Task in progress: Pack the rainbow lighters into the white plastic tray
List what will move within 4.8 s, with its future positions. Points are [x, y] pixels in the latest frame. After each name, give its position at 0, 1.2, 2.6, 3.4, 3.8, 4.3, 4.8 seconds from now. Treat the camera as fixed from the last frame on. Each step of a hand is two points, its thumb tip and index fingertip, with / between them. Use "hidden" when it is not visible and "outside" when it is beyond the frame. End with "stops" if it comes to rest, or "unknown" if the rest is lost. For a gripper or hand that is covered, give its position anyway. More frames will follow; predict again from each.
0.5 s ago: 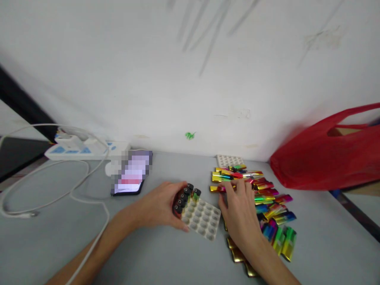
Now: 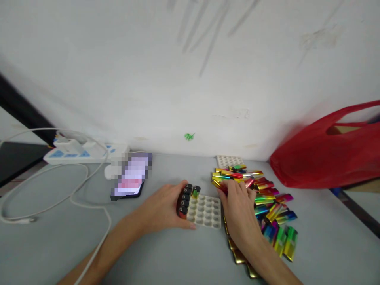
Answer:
magenta and gold lighter: [220, 185] [232, 196] [226, 195] [202, 198] [197, 194] stops
left hand: [194, 231]/[189, 196] [193, 229]/[193, 193] [189, 222]/[190, 201] stops
right hand: [222, 189]/[220, 188] [230, 185]/[237, 209] [225, 184]/[222, 194] [205, 203]/[201, 197] [212, 198]/[208, 189] [231, 192]/[222, 183] [221, 188]/[217, 185]

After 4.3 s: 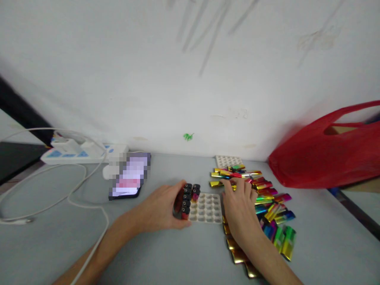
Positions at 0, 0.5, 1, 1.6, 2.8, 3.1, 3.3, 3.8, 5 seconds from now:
green and gold lighter: [220, 184] [218, 182] [223, 192] [227, 193] [226, 195] [225, 196] [225, 197] [227, 197] [200, 203]
right hand: [230, 192]/[221, 183] [220, 188]/[216, 185] [222, 182]/[219, 188] [228, 180]/[230, 204] [227, 181]/[228, 208] [224, 189]/[231, 211] [225, 187]/[229, 211] [226, 189]/[230, 210] [200, 208]/[197, 200]

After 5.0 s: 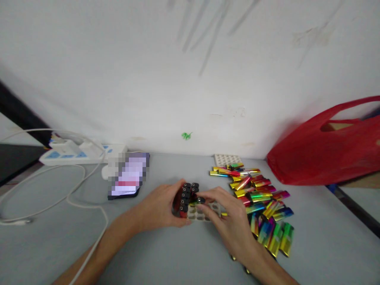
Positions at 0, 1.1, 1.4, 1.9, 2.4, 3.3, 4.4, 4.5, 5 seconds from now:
blue and gold lighter: [220, 173] [220, 173] [216, 174] [213, 178] [219, 188] [217, 186] [223, 192] stops
right hand: [199, 206]/[196, 198] [221, 191]/[214, 173] [216, 195]/[209, 176] [221, 196]/[206, 181] [221, 190]/[216, 185] [219, 188]/[211, 183] [223, 185]/[227, 207] [224, 182]/[227, 206] [222, 186]/[226, 208]

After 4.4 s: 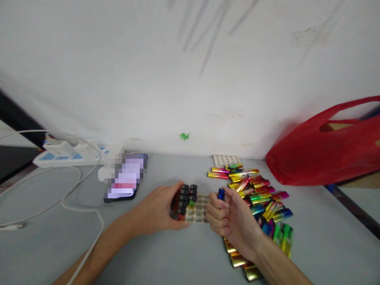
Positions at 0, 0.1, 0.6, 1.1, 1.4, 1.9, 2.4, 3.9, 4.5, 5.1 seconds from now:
blue and gold lighter: [221, 196] [221, 195] [220, 197] [198, 208] [194, 209] [193, 207] [192, 207] [192, 207] [192, 204] [192, 203]
red and gold lighter: [218, 175] [218, 175] [218, 175] [218, 175] [218, 175] [218, 175] [216, 175] [226, 198] [219, 194] [227, 194]
right hand: [221, 186]/[226, 208] [222, 183]/[226, 208] [220, 187]/[224, 210] [198, 207]/[194, 210] [194, 215]/[189, 207] [196, 217]/[188, 204] [220, 190]/[216, 175] [219, 182]/[213, 186] [221, 181]/[216, 201] [226, 185]/[235, 207]

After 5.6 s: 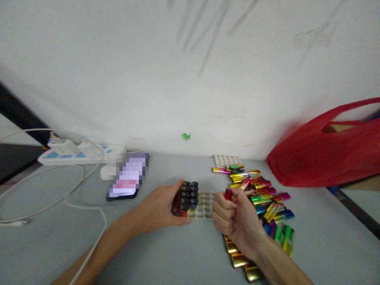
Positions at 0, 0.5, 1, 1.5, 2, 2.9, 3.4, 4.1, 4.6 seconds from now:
red and gold lighter: [228, 196] [221, 199] [194, 210] stops
silver and gold lighter: hidden hidden hidden hidden hidden hidden [232, 184] [219, 186] [219, 194]
right hand: [225, 187]/[235, 208] [220, 183]/[216, 200] [194, 215]/[190, 210] [197, 217]/[190, 202] [197, 217]/[194, 209] [221, 188]/[218, 181] [226, 192]/[223, 182] [219, 187]/[216, 187] [209, 192]/[214, 191]

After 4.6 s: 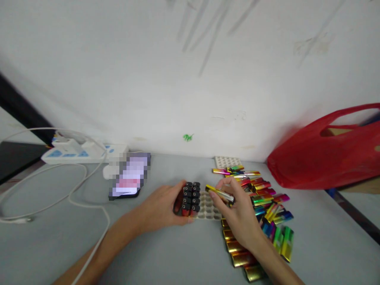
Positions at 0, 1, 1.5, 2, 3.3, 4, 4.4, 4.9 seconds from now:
silver and gold lighter: [220, 194] [232, 195] [228, 194] [223, 196] [203, 190] stops
silver and gold lighter: hidden hidden hidden hidden hidden [226, 183] [220, 185] [215, 183]
right hand: [211, 192]/[215, 192] [227, 185]/[236, 207] [227, 185]/[234, 208] [223, 181]/[217, 195] [217, 192]/[213, 179] [224, 193]/[214, 186] [227, 192]/[215, 183] [220, 188]/[214, 175]

